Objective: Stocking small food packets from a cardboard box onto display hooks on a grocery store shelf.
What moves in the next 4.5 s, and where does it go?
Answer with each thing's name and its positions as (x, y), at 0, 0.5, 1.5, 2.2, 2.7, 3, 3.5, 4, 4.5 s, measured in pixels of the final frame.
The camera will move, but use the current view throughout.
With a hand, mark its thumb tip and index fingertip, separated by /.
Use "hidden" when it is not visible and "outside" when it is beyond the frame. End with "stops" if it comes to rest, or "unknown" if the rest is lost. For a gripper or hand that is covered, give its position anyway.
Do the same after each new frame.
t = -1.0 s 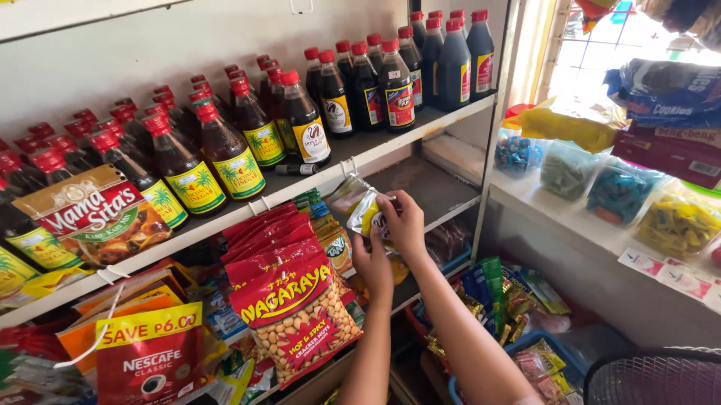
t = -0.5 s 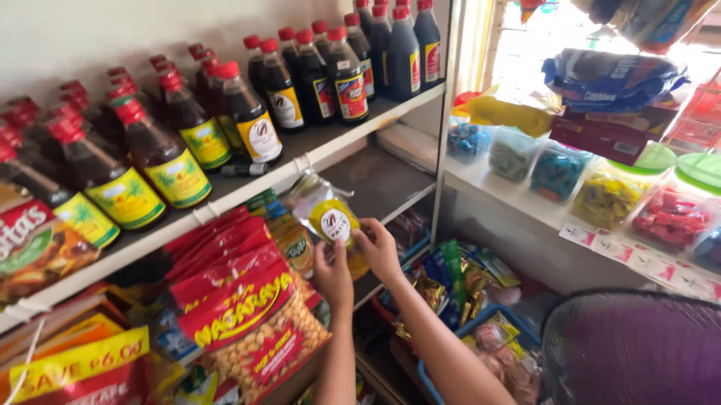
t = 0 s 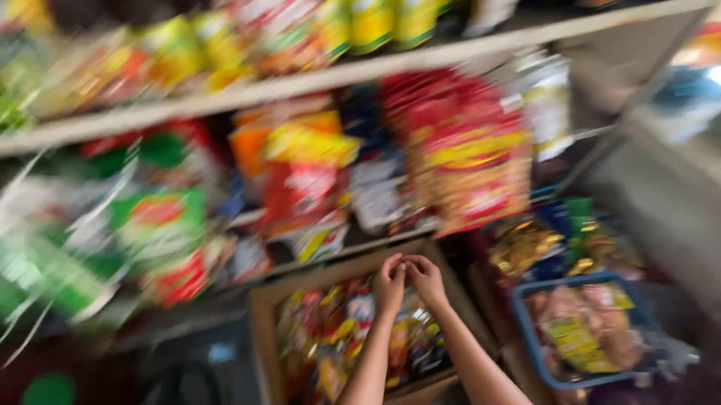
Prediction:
yellow and white patis sachet: hidden (269, 313) (297, 327) (427, 305) (552, 263) (600, 213) (627, 154) (632, 156) (588, 140)
left hand: (402, 263)/(400, 254) (314, 332)/(316, 328) (290, 330)/(291, 328) (437, 320)/(435, 303) (551, 266)/(547, 254) (585, 220)/(574, 212) (594, 193)/(596, 183) (589, 195)/(594, 189) (554, 188)/(556, 187)
right hand: (407, 262)/(402, 260) (329, 335)/(323, 332) (299, 335)/(304, 318) (444, 300)/(444, 300) (577, 233)/(571, 234) (635, 161)/(629, 160) (671, 96)/(664, 92) (694, 103)/(676, 96) (612, 114)/(618, 108)

